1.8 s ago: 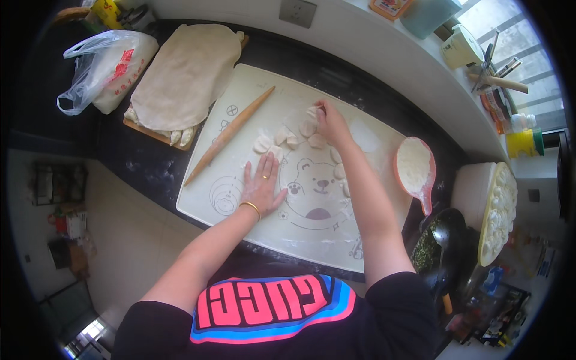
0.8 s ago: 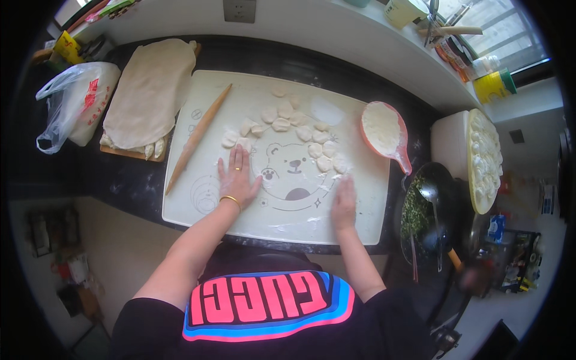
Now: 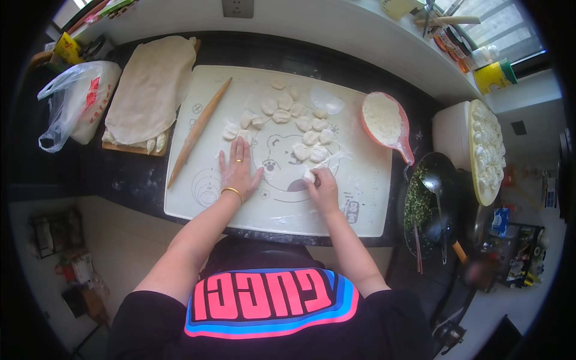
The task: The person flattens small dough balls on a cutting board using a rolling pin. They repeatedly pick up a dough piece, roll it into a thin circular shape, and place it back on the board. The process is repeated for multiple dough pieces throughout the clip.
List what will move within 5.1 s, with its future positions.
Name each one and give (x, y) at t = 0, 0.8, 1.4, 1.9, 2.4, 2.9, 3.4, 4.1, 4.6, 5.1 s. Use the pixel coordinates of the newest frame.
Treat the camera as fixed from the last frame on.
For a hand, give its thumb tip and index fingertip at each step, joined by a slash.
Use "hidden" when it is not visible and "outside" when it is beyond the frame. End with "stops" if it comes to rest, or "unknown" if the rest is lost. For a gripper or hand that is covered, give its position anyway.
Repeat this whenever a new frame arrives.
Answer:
small dough piece: (259, 121) (259, 121) (256, 127) (279, 149) hidden hidden hidden hidden hidden hidden
right hand: (305, 181)/(313, 172) (294, 202)/(306, 175) (258, 132)/(258, 120) (285, 158)/(288, 150) (272, 177)/(281, 147) (260, 167)/(263, 141) (255, 129)/(256, 118) (326, 180)/(335, 162) (302, 194)/(317, 172) (325, 111)/(332, 104)

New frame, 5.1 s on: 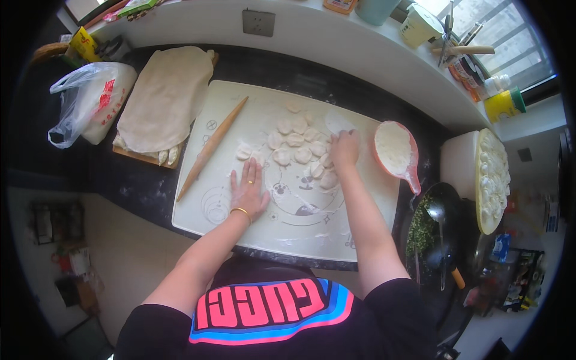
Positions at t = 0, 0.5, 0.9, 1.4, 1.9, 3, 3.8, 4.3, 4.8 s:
right hand: (338, 136)/(345, 129) (350, 186)/(361, 171) (341, 190)/(356, 172) (276, 196)/(283, 171) (310, 121)/(313, 110) (270, 221)/(285, 189) (322, 148)/(322, 141) (280, 218)/(291, 192) (307, 223)/(311, 205)

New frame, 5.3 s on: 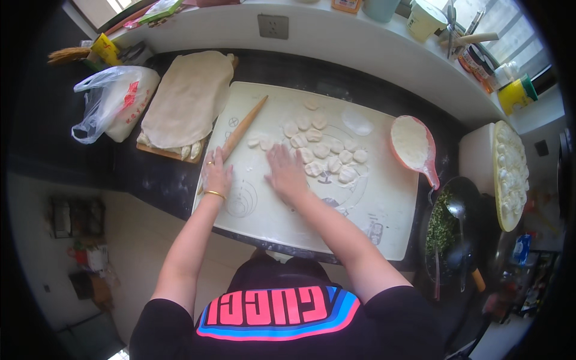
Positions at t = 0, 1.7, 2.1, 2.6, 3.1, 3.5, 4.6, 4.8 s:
wooden rolling pin: (230, 143) (238, 145) (238, 145) (270, 178) (327, 215) (328, 223) (311, 199) (304, 214)
small dough piece: hidden hidden hidden hidden hidden (296, 178) (300, 202) (300, 202)
left hand: (228, 167)/(216, 148) (229, 164)/(224, 149) (230, 163)/(224, 150) (249, 189)/(251, 177) (303, 181)/(306, 157) (295, 169)/(291, 160) (274, 175)/(267, 152) (270, 200)/(267, 177)
right hand: (267, 177)/(271, 151) (330, 183)/(347, 170) (273, 210)/(288, 185) (308, 186)/(322, 167) (352, 223)/(352, 216) (354, 232)/(354, 223) (323, 196)/(346, 170) (318, 226)/(328, 208)

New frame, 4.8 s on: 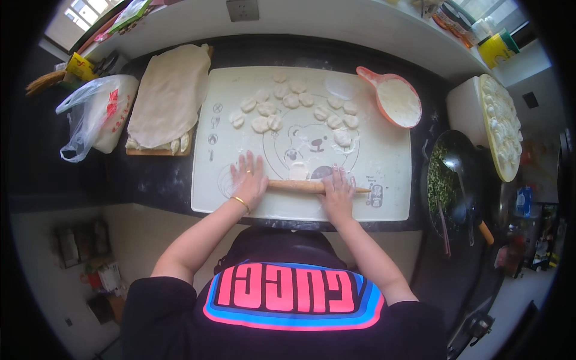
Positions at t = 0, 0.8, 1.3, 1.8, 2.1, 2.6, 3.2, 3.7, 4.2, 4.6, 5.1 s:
wooden rolling pin: (301, 186) (305, 167) (303, 176) (301, 185) (301, 178) (300, 170) (310, 197) (316, 182) (316, 189) (314, 203) (319, 194)
small dough piece: (298, 172) (298, 172) (298, 172) (298, 172) (298, 172) (298, 172) (298, 177) (306, 176) (306, 176) (308, 181) (303, 178)
left hand: (266, 178)/(259, 157) (276, 150)/(265, 125) (269, 172)/(256, 147) (266, 186)/(253, 162) (267, 177)/(253, 152) (265, 159)/(252, 138) (298, 172)/(296, 164) (295, 167)/(291, 146) (292, 198)/(291, 172) (307, 183)/(303, 162) (300, 177)/(287, 171)
right hand: (318, 197)/(324, 177) (316, 163)/(333, 139) (318, 176)/(332, 147) (317, 195)/(327, 167) (318, 187)/(327, 158) (312, 170)/(324, 144) (337, 198)/(335, 190) (333, 190)/(336, 176) (331, 206)/(336, 183) (336, 204)/(331, 196) (340, 204)/(341, 191)

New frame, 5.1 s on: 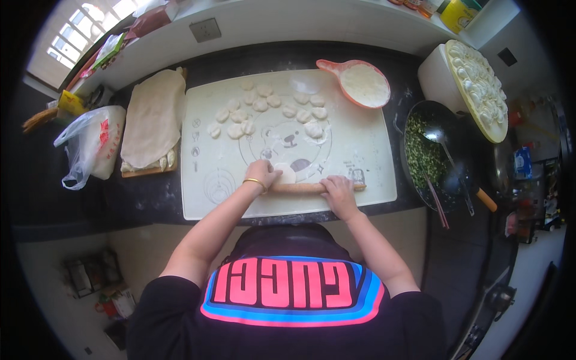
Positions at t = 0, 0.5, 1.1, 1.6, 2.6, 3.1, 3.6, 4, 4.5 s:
wooden rolling pin: (301, 188) (299, 193) (300, 193) (289, 184) (280, 168) (290, 193) (283, 186) (280, 184) (283, 180)
small dough piece: (283, 175) (330, 151) stops
small dough piece: (314, 130) (315, 127) (292, 154) (273, 178) (273, 178) (276, 180) (271, 175) stops
left hand: (281, 175)/(269, 172) (318, 129)/(315, 123) (286, 180)/(288, 157) (261, 191)/(248, 168) (253, 157)/(237, 137) (272, 177)/(268, 166) (250, 170)/(242, 147) (244, 172)/(234, 151) (246, 177)/(236, 153)
right hand: (324, 195)/(322, 182) (323, 197)/(320, 185) (322, 198)/(321, 184) (312, 191)/(310, 177) (295, 160)/(309, 136) (309, 201)/(308, 187) (299, 198)/(310, 167) (292, 191)/(303, 162) (309, 181)/(318, 155)

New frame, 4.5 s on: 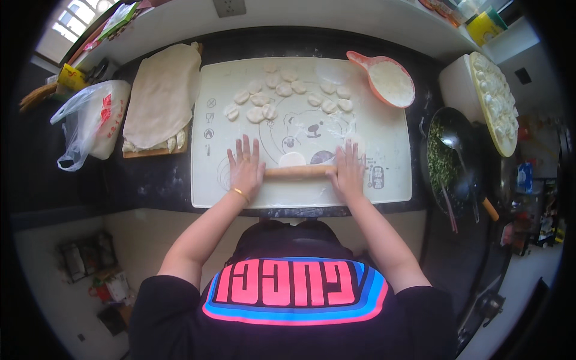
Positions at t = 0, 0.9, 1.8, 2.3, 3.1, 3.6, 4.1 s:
wooden rolling pin: (301, 171) (302, 176) (301, 185) (305, 167) (308, 185) (308, 187) (311, 180)
small dough piece: (292, 164) (292, 164) (296, 160) (295, 169) (326, 147) (350, 123) (350, 123)
left hand: (262, 165)/(254, 139) (265, 173)/(263, 147) (299, 147)/(295, 146) (279, 164)/(273, 141) (326, 139)/(324, 133) (303, 153)/(310, 136) (294, 180)/(297, 158)
right hand: (327, 173)/(339, 148) (323, 183)/(330, 167) (327, 195)/(333, 181) (330, 179)/(337, 167) (332, 193)/(334, 179) (331, 195)/(334, 180) (336, 186)/(336, 173)

